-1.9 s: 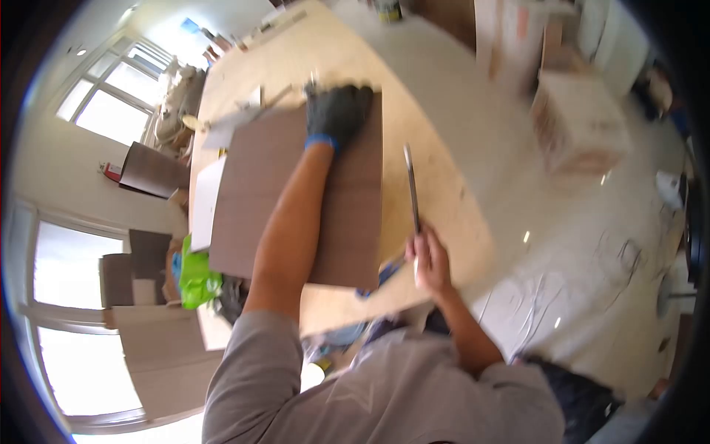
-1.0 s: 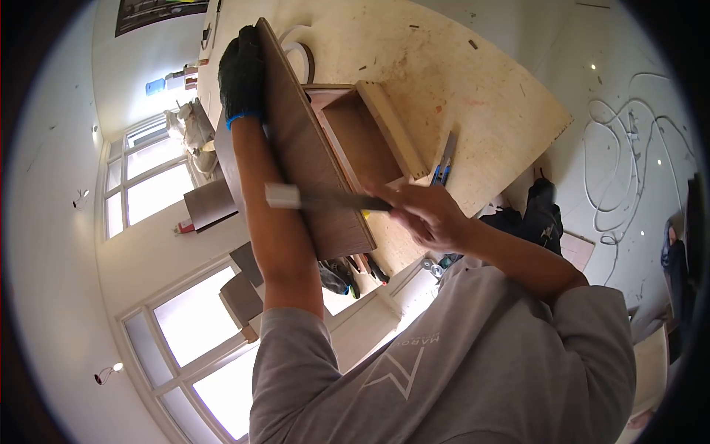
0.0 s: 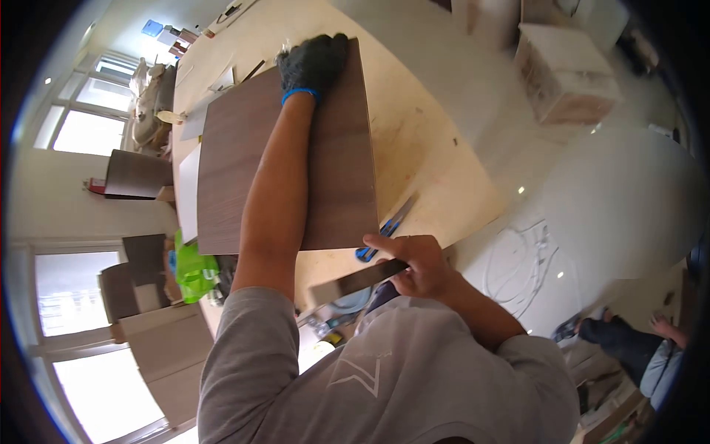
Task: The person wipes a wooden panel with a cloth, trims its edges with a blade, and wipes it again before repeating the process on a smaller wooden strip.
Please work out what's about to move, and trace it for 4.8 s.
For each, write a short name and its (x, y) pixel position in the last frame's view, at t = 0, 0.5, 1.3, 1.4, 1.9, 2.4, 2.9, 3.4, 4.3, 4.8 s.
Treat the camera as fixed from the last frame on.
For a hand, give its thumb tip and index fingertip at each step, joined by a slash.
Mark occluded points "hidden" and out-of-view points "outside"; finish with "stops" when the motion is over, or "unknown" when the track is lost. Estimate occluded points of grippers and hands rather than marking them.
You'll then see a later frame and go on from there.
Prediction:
brown wooden panel: (288, 161) (293, 152) (243, 189) (243, 189) (249, 195) (256, 186) (273, 158) (267, 157) (277, 138) (272, 159)
flat metal file with white ends: (366, 277) (391, 137) (426, 157) (400, 149) (341, 173) (399, 147) (396, 135) (389, 168) (393, 165) (365, 146)
left hand: (340, 44)/(337, 46) (342, 38)/(331, 48) (226, 266)/(234, 258) (284, 282)/(289, 276) (307, 257)/(314, 260) (232, 299)/(217, 295) (259, 200)/(262, 188) (264, 153)/(273, 142) (239, 150)/(249, 138) (214, 186)/(223, 171)
right hand: (386, 265)/(367, 236) (393, 153)/(403, 113) (417, 193)/(423, 195) (396, 196)/(405, 193) (359, 205)/(362, 180) (403, 193)/(419, 194) (372, 145)/(396, 130) (356, 167)/(368, 151) (374, 154)/(371, 148) (345, 144)/(345, 143)

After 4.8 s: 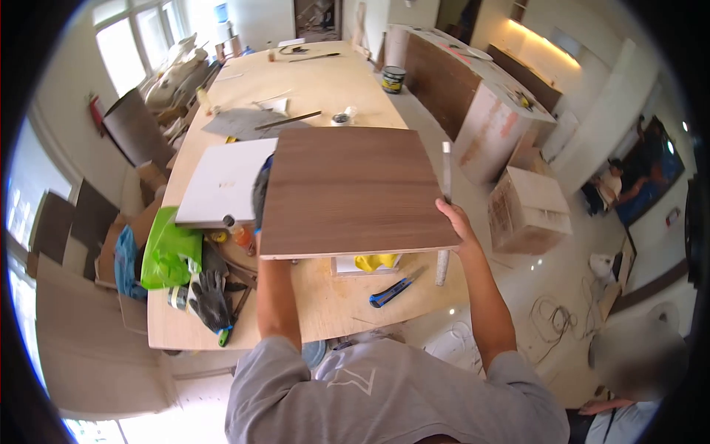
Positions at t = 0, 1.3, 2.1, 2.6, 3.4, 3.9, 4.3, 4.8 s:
brown wooden panel: (353, 189) (367, 179) (371, 186) (393, 178) (343, 200) (340, 192) (340, 191) (329, 194)
flat metal file with white ends: (446, 209) (423, 215) (417, 184) (391, 176) (442, 256) (430, 244) (435, 246) (434, 221)
red and dark cloth: (263, 189) (417, 200) (417, 183) (399, 186) (378, 144) (375, 141) (377, 139) (366, 135)
left hand: (284, 180)/(293, 174) (395, 257)/(376, 223) (360, 258)/(370, 219) (397, 245)/(377, 213) (395, 126)/(375, 122) (398, 125)/(376, 124) (398, 126)/(381, 127) (385, 120)/(375, 118)
right hand: (438, 201)/(427, 203) (416, 225)/(428, 205) (428, 186)/(425, 181) (399, 181)/(397, 170) (450, 271)/(442, 257) (437, 264)/(435, 247) (433, 274)/(449, 249) (428, 251)/(449, 224)

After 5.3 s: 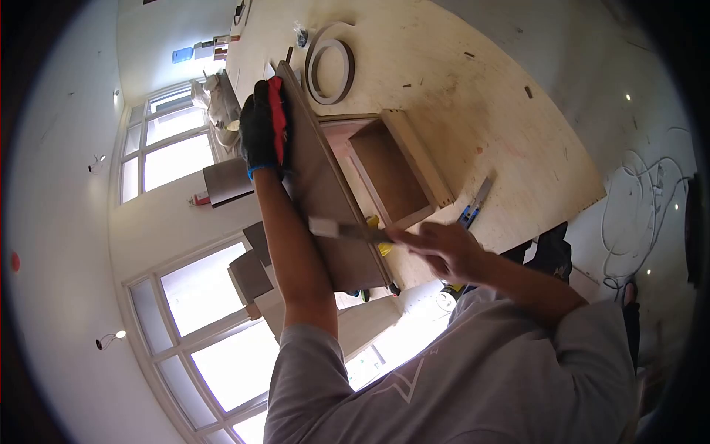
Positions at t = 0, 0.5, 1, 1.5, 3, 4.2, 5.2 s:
flat metal file with white ends: (366, 234) (354, 214) (312, 158) (351, 195) (327, 153) (314, 108) (334, 93)
red and dark cloth: (277, 120) (278, 123) (278, 118) (280, 126) (279, 117) (289, 128) (282, 123)
left hand: (264, 103)/(259, 85) (262, 92)/(265, 90) (265, 92)/(269, 89) (263, 94)/(265, 91) (259, 90)/(268, 92) (266, 95)/(273, 98) (255, 91)/(263, 105)
right hand: (411, 250)/(386, 231) (391, 237)/(373, 206) (357, 185)/(327, 153) (387, 212)/(361, 184) (362, 171)/(335, 144) (335, 114)/(311, 91) (346, 103)/(334, 83)

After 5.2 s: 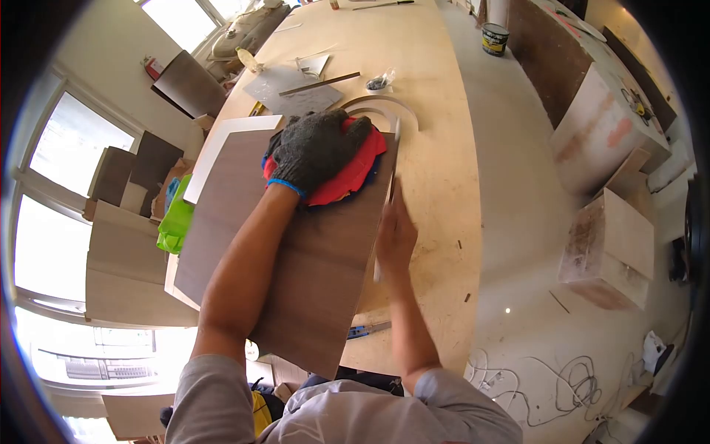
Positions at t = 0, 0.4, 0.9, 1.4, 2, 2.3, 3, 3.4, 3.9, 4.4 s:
flat metal file with white ends: (389, 194) (392, 180) (394, 181) (398, 162) (399, 154) (401, 150) (386, 208) (384, 210) (393, 164) (395, 163)
right hand: (388, 212)/(396, 187) (393, 196)/(401, 169) (392, 193)/(401, 167) (397, 171)/(406, 142) (398, 167)/(408, 139) (398, 157)/(402, 137) (386, 222)/(393, 194) (381, 229)/(390, 201) (391, 176)/(400, 148) (397, 163)/(405, 136)

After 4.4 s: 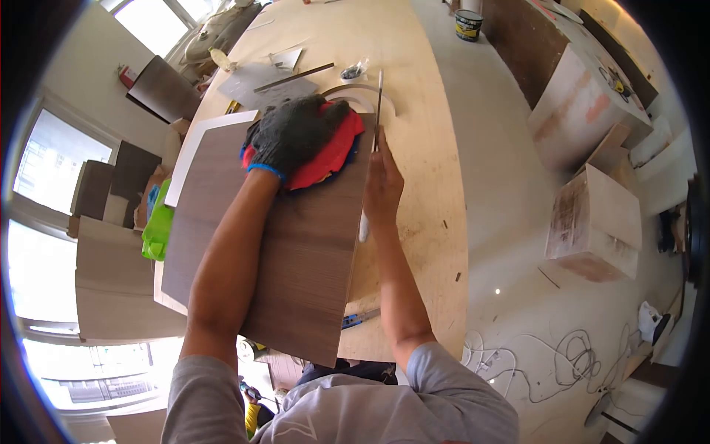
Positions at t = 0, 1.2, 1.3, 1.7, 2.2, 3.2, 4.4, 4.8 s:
flat metal file with white ends: (375, 144) (349, 207) (367, 148) (365, 154) (349, 207) (370, 172) (365, 216) (355, 267)
right hand: (376, 145)/(384, 117) (355, 244)/(357, 213) (368, 187)/(371, 153) (368, 190)/(372, 156) (357, 244)/(361, 212) (366, 203)/(372, 173) (355, 262)/(367, 228) (350, 297)/(359, 267)

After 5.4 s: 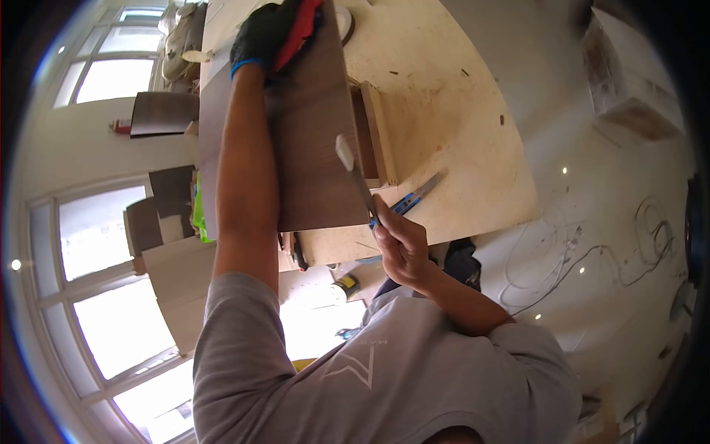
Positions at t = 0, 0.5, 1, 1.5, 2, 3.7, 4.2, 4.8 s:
brown wooden panel: (283, 124) (278, 128) (281, 123) (280, 139) (292, 138) (293, 138) (290, 125) (286, 125)
flat metal file with white ends: (365, 194) (365, 220) (361, 187) (391, 226) (405, 229) (396, 158) (377, 216) (343, 134)
left hand: (280, 18)/outside outside/(284, 17) (299, 11)/(294, 3) outside/(274, 17) (283, 3)/(275, 17) (283, 3)/(273, 18) (292, 5)/(284, 9) (294, 8)/(292, 4)
right hand: (374, 229)/(370, 198) (375, 245)/(376, 216) (378, 228)/(371, 191) (391, 260)/(387, 217) (399, 261)/(397, 219) (389, 196)/(385, 159) (384, 243)/(380, 212) (359, 173)/(358, 128)

